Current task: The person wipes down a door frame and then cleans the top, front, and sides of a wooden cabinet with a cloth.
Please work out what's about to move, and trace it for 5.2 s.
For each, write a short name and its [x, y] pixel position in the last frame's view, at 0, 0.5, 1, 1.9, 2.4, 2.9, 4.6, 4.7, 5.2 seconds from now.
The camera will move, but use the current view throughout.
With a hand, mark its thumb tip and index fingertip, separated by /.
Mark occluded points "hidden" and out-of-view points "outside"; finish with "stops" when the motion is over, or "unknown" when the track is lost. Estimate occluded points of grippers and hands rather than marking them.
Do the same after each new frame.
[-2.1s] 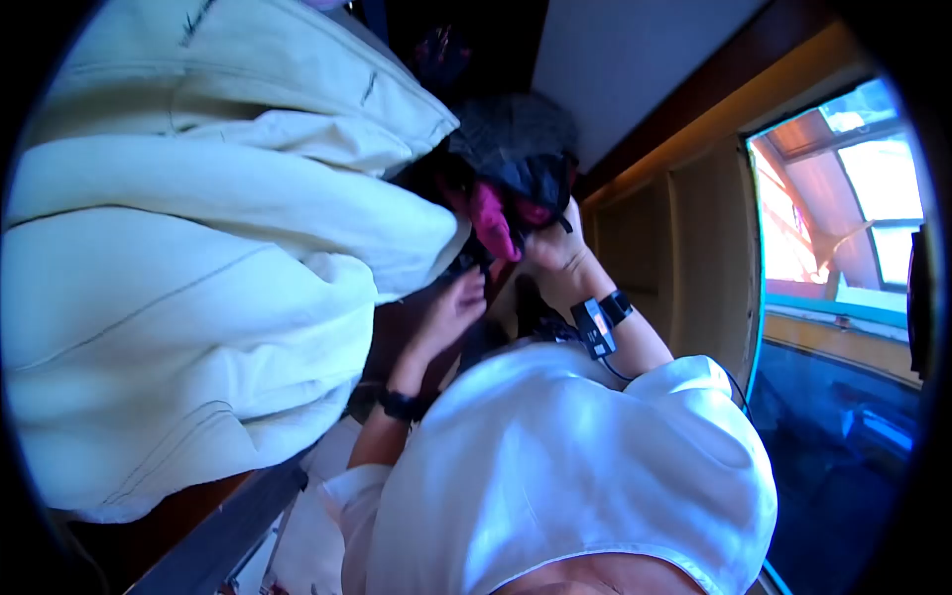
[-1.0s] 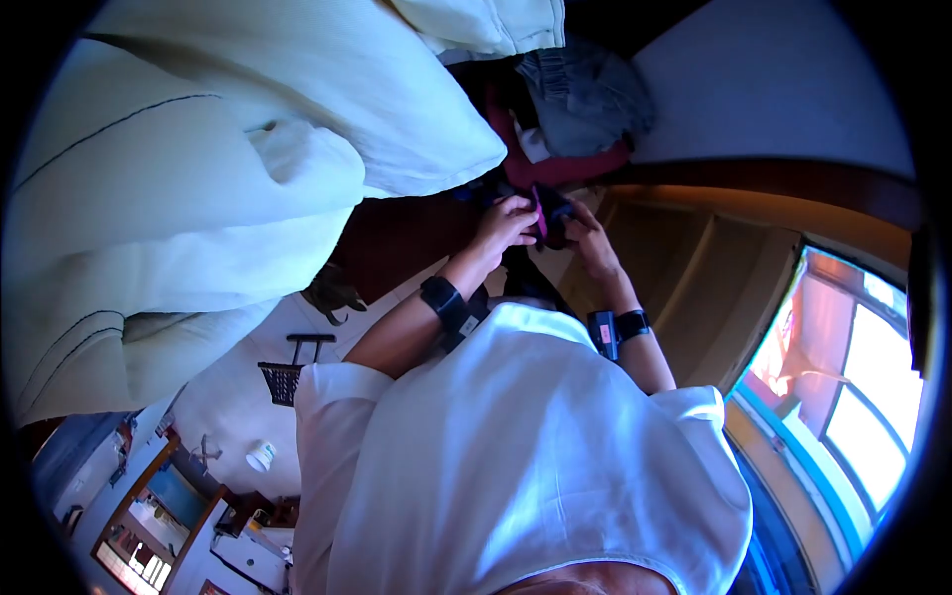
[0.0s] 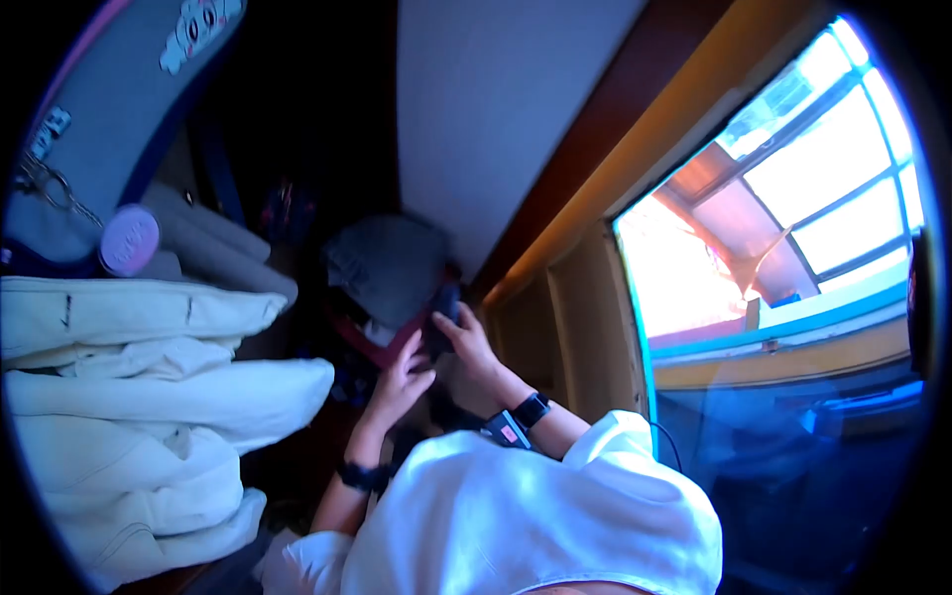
pink and dark gray cleaning cloth: [442, 315] [658, 48] outside hidden hidden hidden hidden hidden [589, 132]
left hand: [431, 373]/[418, 334] [357, 437]/[351, 419] [342, 435]/[337, 423] [350, 390]/[345, 376] [373, 382]/[371, 369] [379, 371]/[379, 356] [400, 312]/[399, 300] [399, 316]/[398, 303] [379, 362]/[378, 349]
right hand: [435, 316]/[441, 302] [650, 56]/[669, 25] unknown

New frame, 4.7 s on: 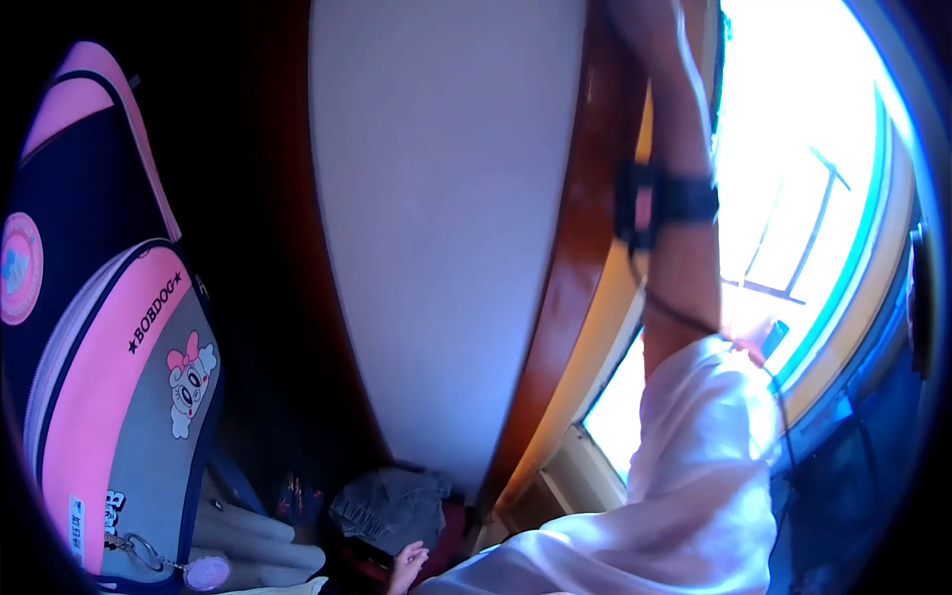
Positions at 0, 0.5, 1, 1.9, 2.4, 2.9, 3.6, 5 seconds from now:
pink and dark gray cleaning cloth: hidden [535, 386] [571, 329] [630, 301] [611, 301] [595, 381] [640, 105] outside
left hand: [421, 554]/[416, 543] [413, 593]/[409, 583] [433, 567]/[428, 553] [647, 310]/[626, 265] [603, 297]/[608, 268] [605, 395]/[595, 349] [614, 257]/[616, 182] [604, 260]/[604, 184]
right hand: outside [532, 385]/[565, 357] [565, 325]/[613, 294] [625, 353]/[646, 308] [583, 374]/[583, 344] [593, 414]/[604, 356] [642, 121]/[654, 90] outside

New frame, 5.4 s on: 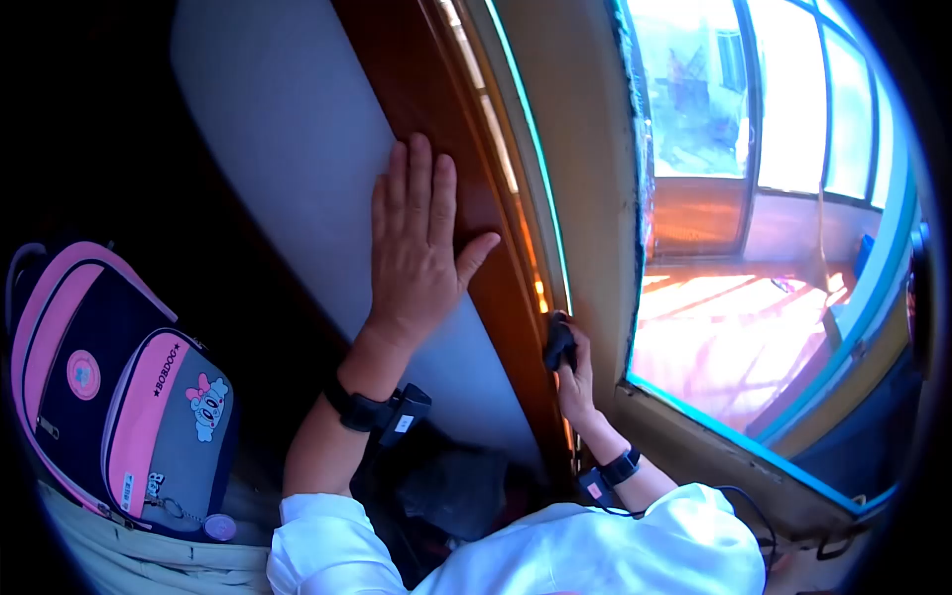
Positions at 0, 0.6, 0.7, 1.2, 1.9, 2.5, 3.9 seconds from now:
pink and dark gray cleaning cloth: [559, 344] [560, 366] [554, 327] [557, 386] [545, 386] [556, 391] [560, 474]
right hand: [560, 333]/[560, 293] [557, 362]/[564, 335] [551, 333]/[558, 300] [553, 395]/[561, 361] [535, 391]/[558, 354] [538, 397]/[566, 365] [568, 473]/[545, 466]

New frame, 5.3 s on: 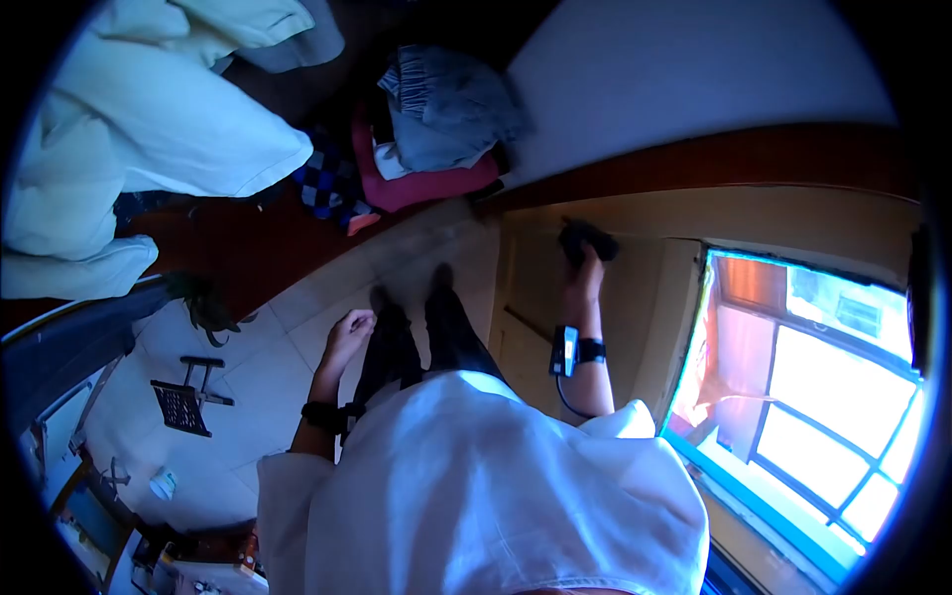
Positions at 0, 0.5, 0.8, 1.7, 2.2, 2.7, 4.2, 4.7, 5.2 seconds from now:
pink and dark gray cleaning cloth: [586, 242] [657, 203] [679, 202] [607, 203] [658, 185] [563, 181] [502, 197] [493, 208] [557, 214]
left hand: [372, 321]/[372, 315] [584, 558]/[594, 577] [700, 487]/[699, 500] [574, 517]/[578, 540] [326, 429]/[341, 428] [299, 290]/[293, 275] [310, 246]/[304, 227] [305, 250]/[298, 233] [312, 254]/[298, 237]
right hand: [587, 242]/[589, 235] [655, 203]/[674, 196] [680, 206]/[694, 194] [598, 197]/[627, 197] [646, 192]/[641, 172] [563, 207]/[552, 188] [500, 218]/[497, 207] [492, 225]/[491, 218] [541, 212]/[565, 213]

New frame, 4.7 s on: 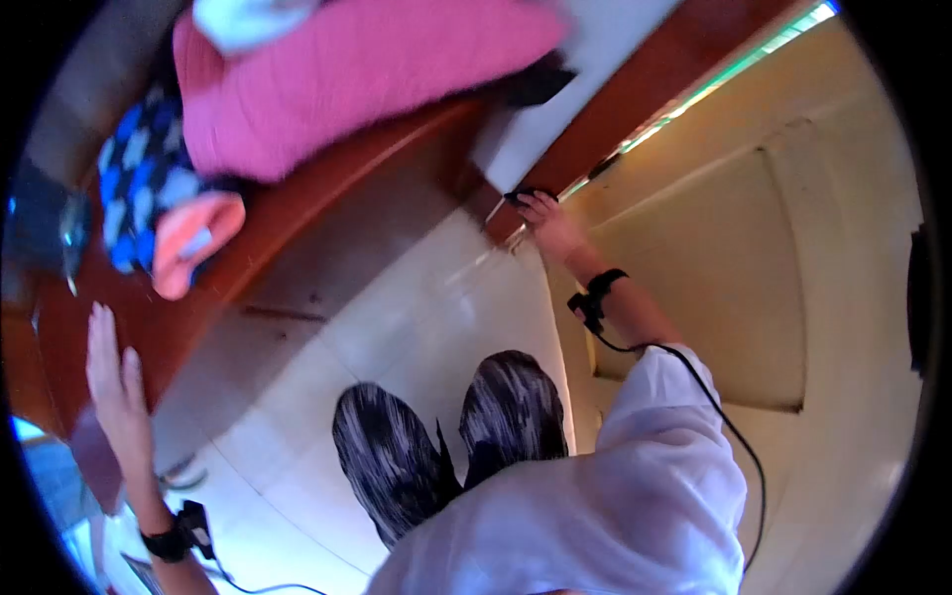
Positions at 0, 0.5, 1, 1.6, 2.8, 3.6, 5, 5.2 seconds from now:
pink and dark gray cleaning cloth: [528, 196] [726, 80] hidden [666, 128] [640, 138] [524, 233] [515, 209] [528, 150]
right hand: [537, 226]/[530, 216] [690, 86]/[742, 72] unknown

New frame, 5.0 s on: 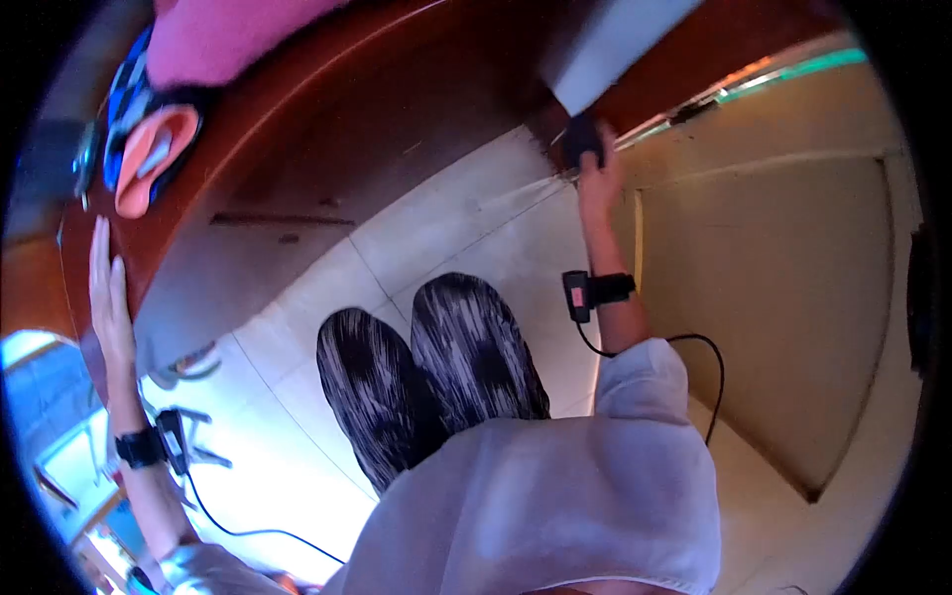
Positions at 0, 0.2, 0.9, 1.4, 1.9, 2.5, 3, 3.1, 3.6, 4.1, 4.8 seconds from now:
pink and dark gray cleaning cloth: [582, 141] [604, 72] [544, 138] [545, 193] [545, 231] [509, 197] [276, 189] [271, 202] [467, 37] [585, 4] [529, 56]
right hand: [587, 151]/[597, 127] [609, 127]/[596, 88] [562, 153]/[549, 131] [552, 189]/[548, 178] [545, 242]/[541, 232] [536, 175]/[519, 153] [239, 211]/[305, 154] [238, 214]/[293, 155] [441, 31]/[475, 20] [536, 5]/outside [451, 74]/[465, 64]

